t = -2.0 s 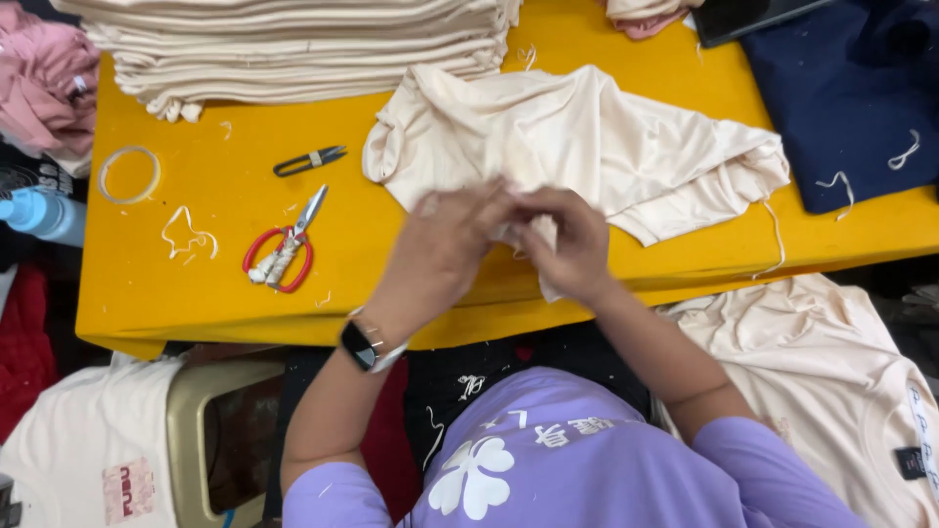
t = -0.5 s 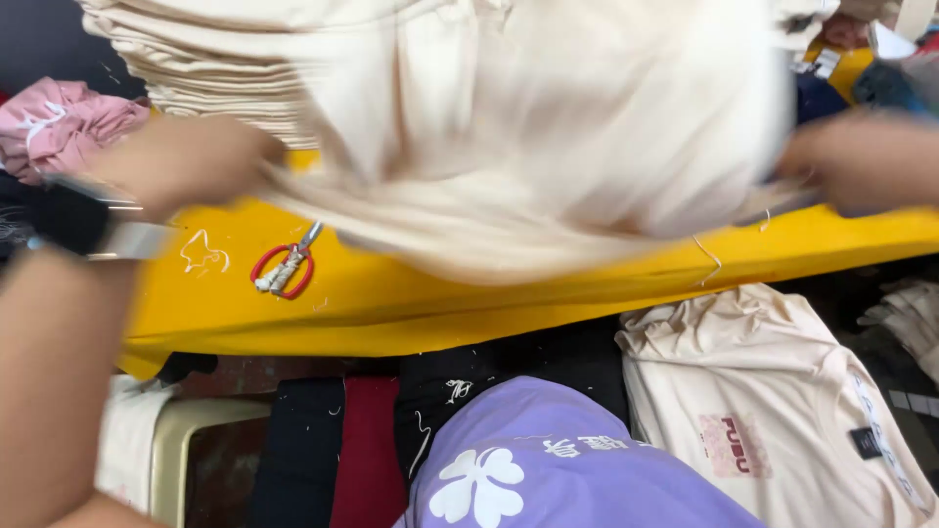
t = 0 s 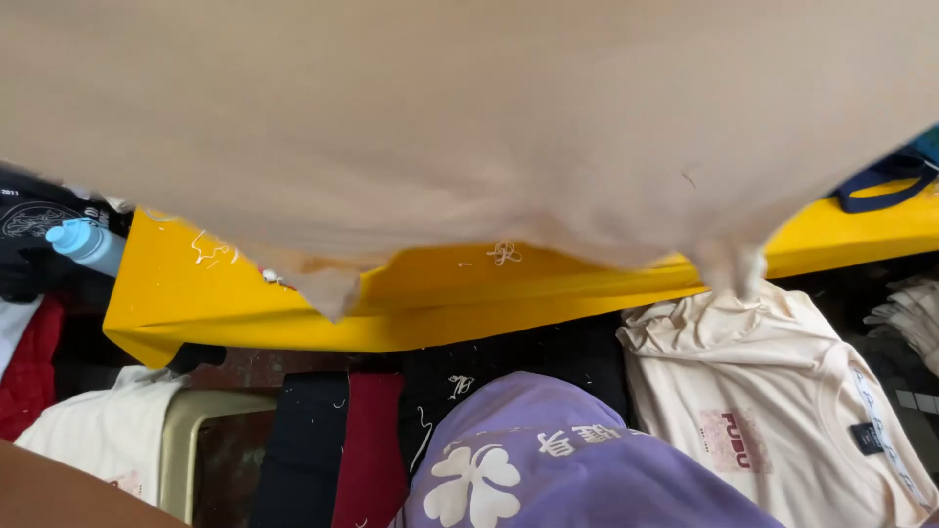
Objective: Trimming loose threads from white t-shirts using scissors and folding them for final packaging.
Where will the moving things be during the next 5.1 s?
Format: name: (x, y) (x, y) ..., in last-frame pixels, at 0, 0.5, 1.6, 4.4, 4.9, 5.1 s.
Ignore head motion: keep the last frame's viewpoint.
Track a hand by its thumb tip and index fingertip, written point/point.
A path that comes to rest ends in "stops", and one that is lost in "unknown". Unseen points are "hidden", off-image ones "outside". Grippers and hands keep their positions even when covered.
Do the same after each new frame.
cream FUBU t-shirt: hidden (515, 222) (517, 136) hidden (472, 225) (482, 223)

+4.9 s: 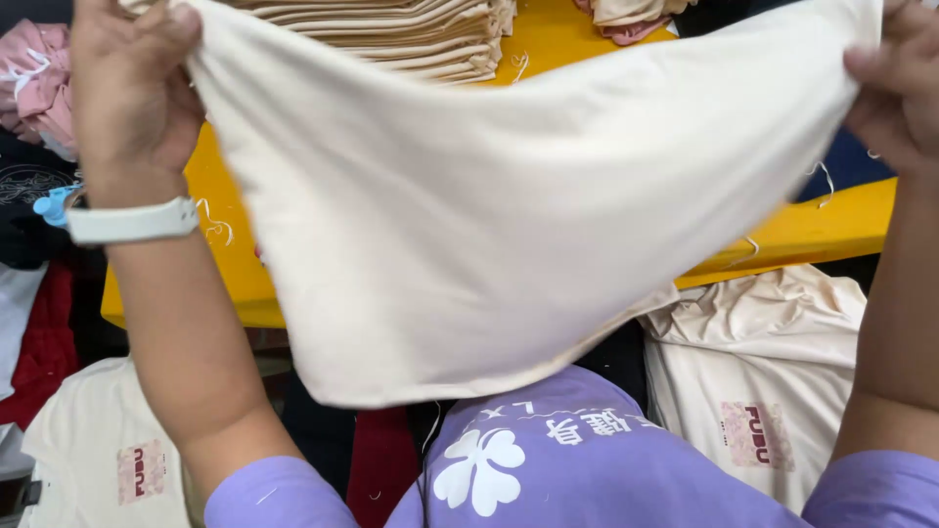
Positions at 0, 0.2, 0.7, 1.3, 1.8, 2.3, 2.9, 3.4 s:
cream FUBU t-shirt: (491, 220) (503, 217) (532, 211) (531, 210) (537, 219) (534, 210) (542, 221) (563, 258)

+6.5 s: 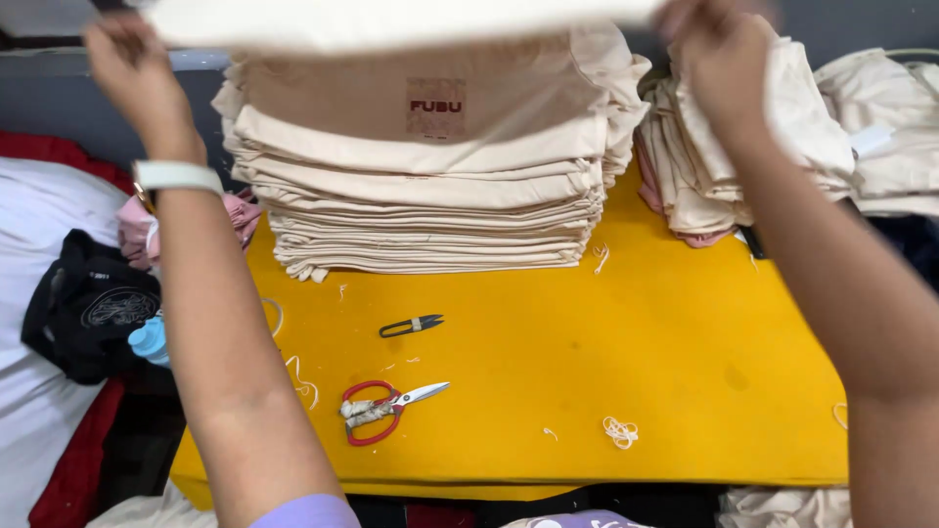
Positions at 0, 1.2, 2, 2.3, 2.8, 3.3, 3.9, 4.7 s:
cream FUBU t-shirt: (785, 509) outside (672, 307) (617, 394) (627, 384) (615, 377) (619, 376) (623, 375)
black thread snips: (411, 324) (411, 324) (411, 324) (411, 324) (411, 324) (411, 324) (432, 306) (542, 304)
left hand: (149, 39)/(135, 32) (766, 479)/(767, 486) (365, 333)/(357, 311) (404, 445)/(405, 446) (508, 275)/(508, 279) (510, 316)/(507, 296) (438, 301)/(425, 287) (545, 309)/(538, 296)

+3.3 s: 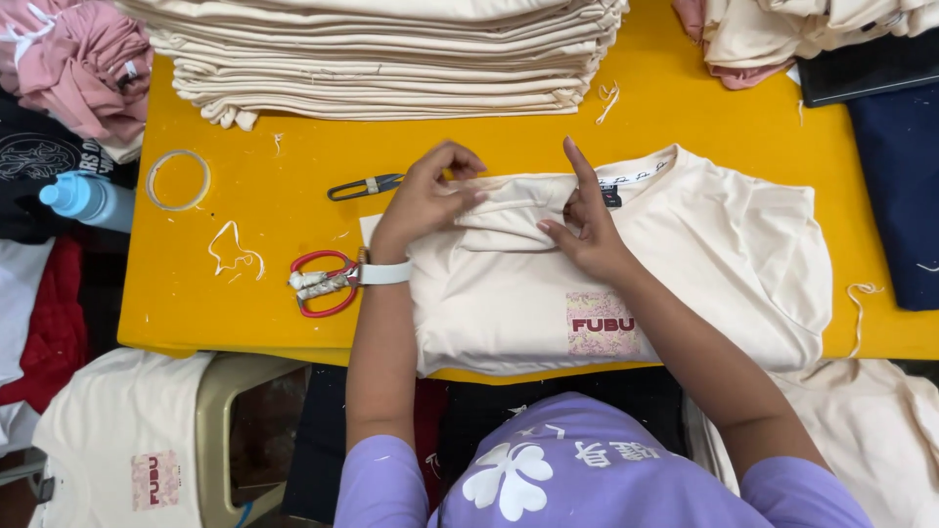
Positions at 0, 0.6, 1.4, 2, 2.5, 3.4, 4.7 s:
black thread snips: (365, 186) (396, 180) (531, 181) (526, 183) (527, 185) (548, 197) (527, 187)
left hand: (489, 198)/(487, 172) (403, 175)/(385, 156) (534, 189)/(527, 171) (531, 190)/(523, 177) (531, 191)/(525, 179) (539, 196)/(548, 189) (537, 194)/(533, 185)
right hand: (546, 223)/(575, 143) (544, 220)/(561, 151) (547, 210)/(568, 155) (549, 210)/(566, 160) (548, 209)/(564, 161) stops

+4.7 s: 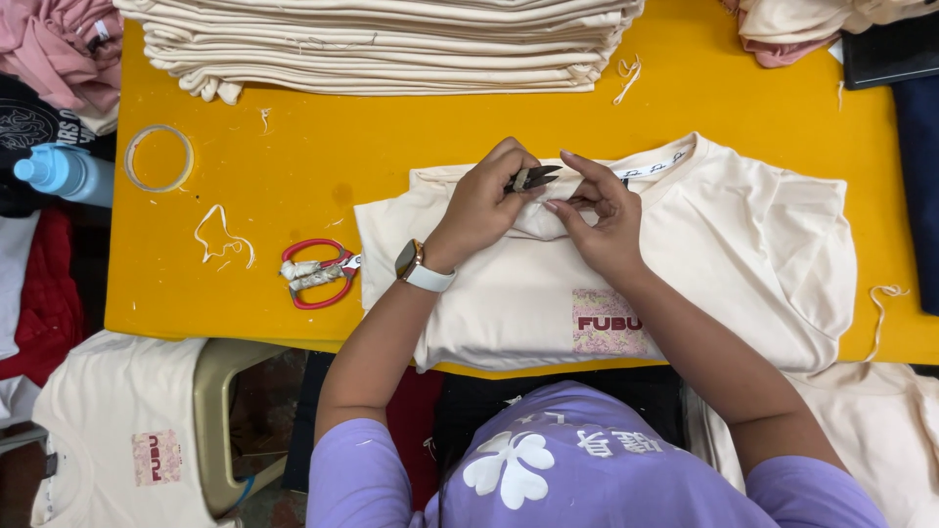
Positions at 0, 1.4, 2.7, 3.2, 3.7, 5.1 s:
black thread snips: (531, 177) (530, 177) (528, 189) (531, 187) (528, 188) (409, 145)
left hand: (542, 187)/(538, 176) (525, 182)/(531, 172) (533, 195)/(523, 183) (535, 192)/(527, 178) (535, 196)/(521, 179) (427, 169)/(416, 148)
right hand: (554, 203)/(569, 154) (555, 201)/(566, 157) (565, 190)/(569, 157) (566, 190)/(566, 158) (565, 191)/(566, 159) (575, 183)/(610, 122)

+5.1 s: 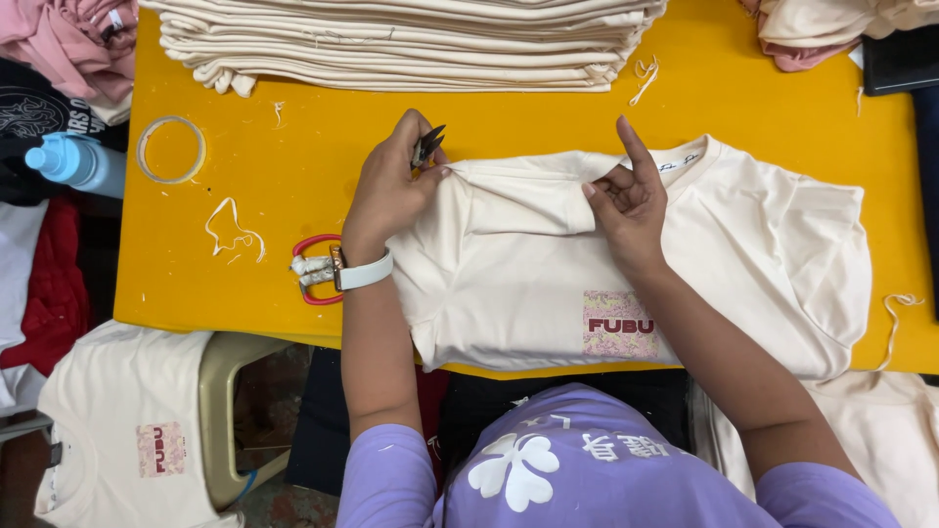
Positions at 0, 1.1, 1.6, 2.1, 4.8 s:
black thread snips: (425, 147) (442, 168) (469, 185) (441, 129) hidden
left hand: (443, 171)/(433, 150) (469, 194)/(459, 173) (479, 204)/(491, 195) (474, 152)/(451, 130) unknown
right hand: (590, 188)/(628, 128) (503, 201)/(497, 185) (507, 199)/(503, 209) (720, 133)/(721, 97) (744, 271)/(744, 242)

